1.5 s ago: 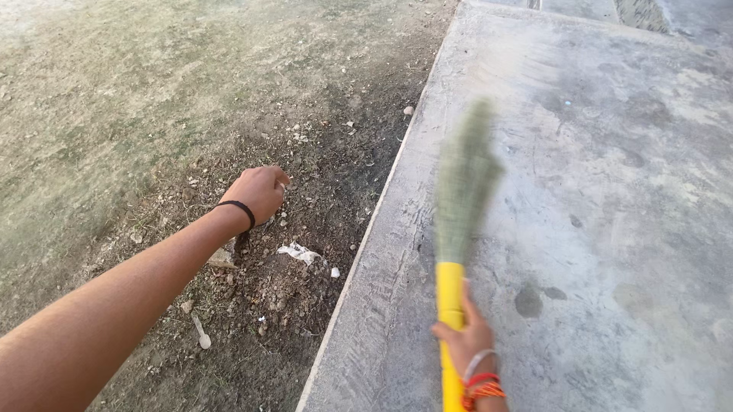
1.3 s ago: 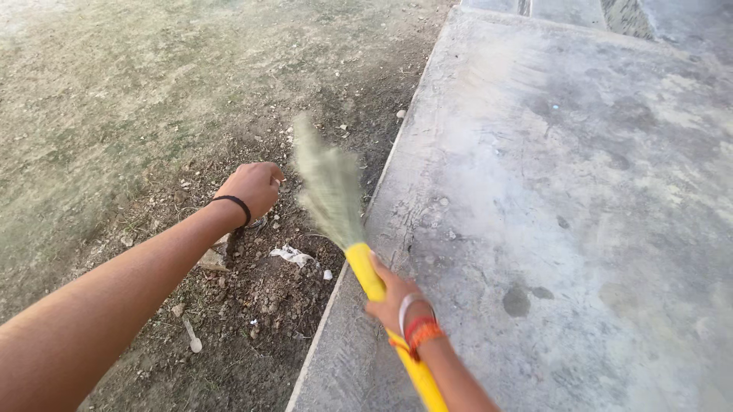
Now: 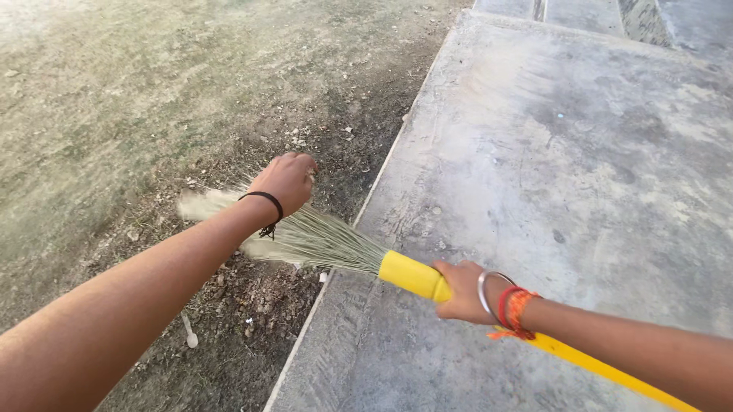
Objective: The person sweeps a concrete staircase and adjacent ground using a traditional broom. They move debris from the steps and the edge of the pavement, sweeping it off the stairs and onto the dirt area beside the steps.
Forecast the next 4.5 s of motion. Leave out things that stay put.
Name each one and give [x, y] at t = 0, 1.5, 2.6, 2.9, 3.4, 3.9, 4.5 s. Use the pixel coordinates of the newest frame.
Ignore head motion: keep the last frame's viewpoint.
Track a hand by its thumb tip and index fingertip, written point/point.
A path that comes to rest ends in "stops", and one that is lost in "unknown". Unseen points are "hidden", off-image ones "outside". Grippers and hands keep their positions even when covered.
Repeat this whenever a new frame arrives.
grass broom with yellow handle: [387, 265] [558, 335] [560, 259] [584, 279] [567, 300] [494, 200] [375, 126]
left hand: [306, 176]/[311, 170] [266, 175]/[269, 159] [304, 181]/[306, 163] [305, 185]/[305, 168] [306, 181]/[307, 163] [353, 200]/[336, 211] [385, 155]/[359, 119]
right hand: [440, 309]/[434, 268] [598, 364]/[599, 333] [594, 299]/[611, 292] [613, 310]/[626, 298] [603, 329]/[616, 312] [515, 234]/[534, 238] [382, 272]/[386, 249]

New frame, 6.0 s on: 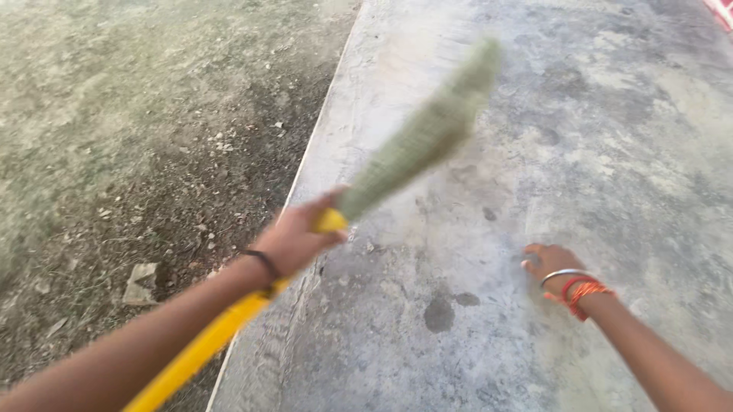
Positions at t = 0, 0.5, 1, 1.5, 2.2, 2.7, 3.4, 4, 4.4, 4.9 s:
grass broom with yellow handle: [333, 217] [434, 244] [325, 207] [461, 242] [343, 228] [312, 202] [344, 212] [268, 202] [336, 211] [412, 155]
left hand: [346, 239]/[346, 187] [442, 248]/[430, 223] [336, 207]/[302, 175] [363, 215]/[336, 200] [260, 231]/[237, 214] [221, 249]/[198, 233] [234, 241]/[216, 225] [272, 227]/[245, 213] [259, 233]/[237, 222] [326, 233]/[310, 223]
right hand: [526, 265]/[526, 252] [510, 330]/[504, 303] [400, 306]/[396, 268] [417, 341]/[438, 327] [341, 342]/[373, 274] [321, 309]/[349, 245] [345, 317]/[363, 248] [321, 314]/[328, 238] [346, 305]/[365, 238] [383, 275]/[417, 239]

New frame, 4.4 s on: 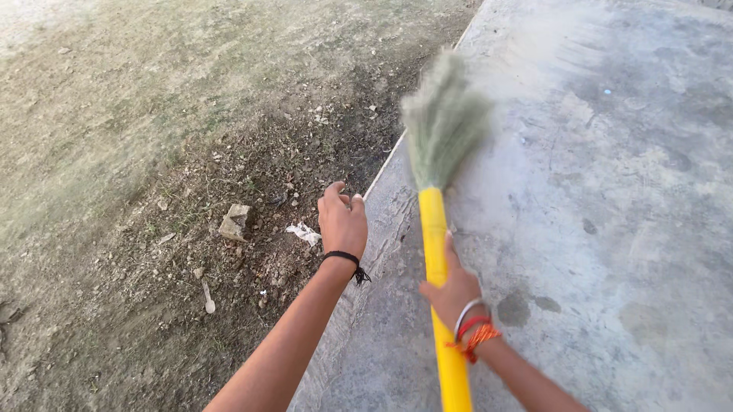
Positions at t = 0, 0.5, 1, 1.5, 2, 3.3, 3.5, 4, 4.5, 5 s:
grass broom with yellow handle: [431, 195] [526, 153] [493, 241] [428, 241] [297, 153] [319, 211] [295, 165] [446, 240] [301, 207] [351, 269]
left hand: [356, 200]/[339, 186] [420, 212]/[405, 200] [456, 259]/[436, 263] [394, 273]/[397, 244] [281, 189]/[272, 165] [293, 239]/[285, 213] [274, 196]/[261, 194] [398, 277]/[391, 246] [276, 237]/[266, 219] [303, 299]/[308, 263]
right hand: [421, 284]/[452, 227] [470, 261]/[510, 237] [436, 313]/[468, 295] [446, 324]/[433, 312] [501, 319]/[483, 306] [511, 321]/[493, 309] [530, 322]/[522, 304] [559, 322]/[556, 306] [577, 325]/[579, 305] [564, 313]/[578, 294]

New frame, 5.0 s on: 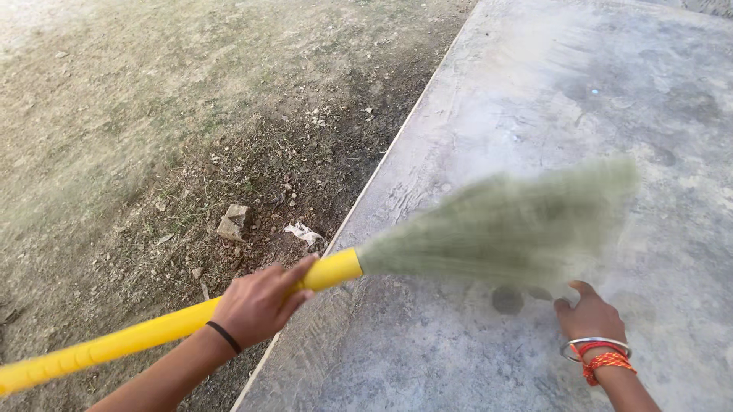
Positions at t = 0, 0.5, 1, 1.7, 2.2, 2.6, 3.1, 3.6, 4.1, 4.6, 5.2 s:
grass broom with yellow handle: [353, 263] [278, 191] [436, 254] [287, 186] [419, 251] [285, 176] [343, 271] [243, 171] [371, 263] [271, 186] [724, 285]
left hand: [308, 293]/[312, 258] [254, 222]/[244, 205] [396, 283]/[394, 250] [265, 215]/[254, 200] [382, 272]/[386, 246] [263, 205]/[254, 189] [305, 289]/[299, 263] [220, 202]/[197, 199] [330, 284]/[321, 252] [248, 215]/[227, 209] [583, 330]/[576, 323]
right hand: [561, 304]/[575, 286] [550, 325]/[547, 289] [525, 311]/[528, 269] [541, 326]/[536, 285] [543, 325]/[540, 287] [542, 324]/[538, 284] [553, 339]/[548, 302] [554, 339]/[552, 298] [592, 324]/[605, 311] [576, 324]/[576, 307] [639, 329]/[635, 312]

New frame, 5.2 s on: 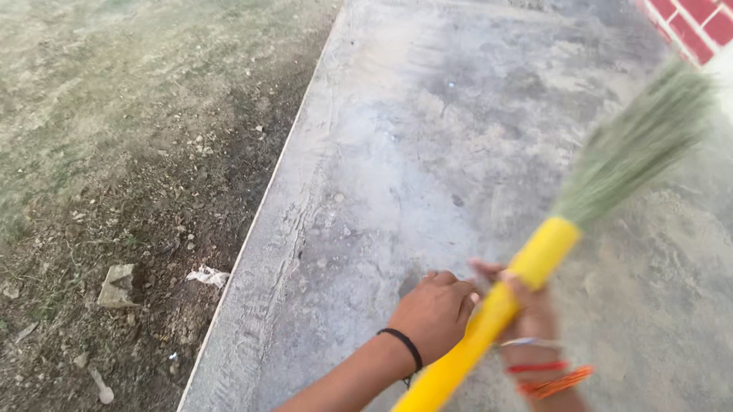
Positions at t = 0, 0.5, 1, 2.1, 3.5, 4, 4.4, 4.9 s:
grass broom with yellow handle: [561, 229] [613, 256] [492, 222] [577, 216] [706, 372] [393, 256] [615, 274] [461, 336]
left hand: [469, 298]/[466, 293] [339, 218]/[342, 207] [344, 204]/[347, 195] [289, 216]/[292, 210] [269, 232]/[277, 223] [317, 221]/[323, 210] [343, 194]/[346, 186] [328, 223]/[332, 216]
right hand: [513, 283]/[510, 268] [581, 300]/[622, 279] [491, 290]/[522, 237] [559, 290]/[602, 253] [641, 383]/[701, 348] [417, 330]/[427, 266] [597, 357]/[644, 304] [457, 386]/[487, 328]

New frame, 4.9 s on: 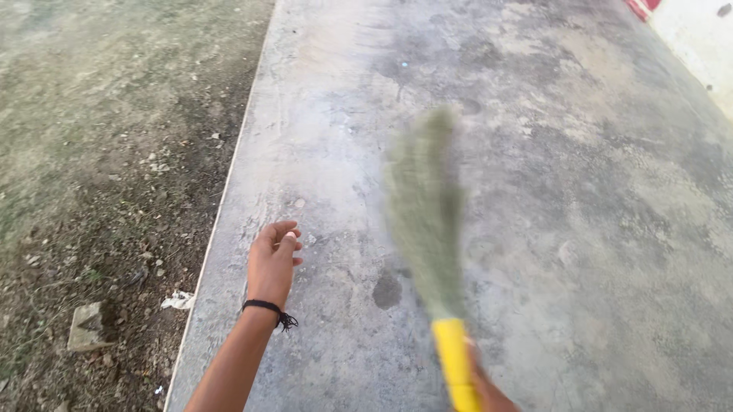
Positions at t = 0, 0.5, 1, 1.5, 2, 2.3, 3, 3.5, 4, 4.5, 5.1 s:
grass broom with yellow handle: [448, 325] [563, 175] [357, 249] [364, 259] [146, 291] [176, 247] [68, 269] [222, 299] [159, 264] [211, 245] [159, 250]
left hand: [291, 233]/[295, 225] [314, 245]/[316, 237] [342, 265]/[336, 255] [357, 294]/[353, 251] [156, 323]/[146, 289] [179, 291]/[177, 253] [81, 302]/[75, 267] [198, 332]/[222, 295] [156, 303]/[155, 265] [194, 276]/[199, 256] [152, 290]/[154, 262]
right hand: [450, 378]/[472, 313] [529, 246]/[580, 204] [353, 317]/[382, 269] [388, 324]/[378, 303] [433, 275]/[432, 259] [432, 277]/[434, 257] [432, 284]/[435, 265] stops

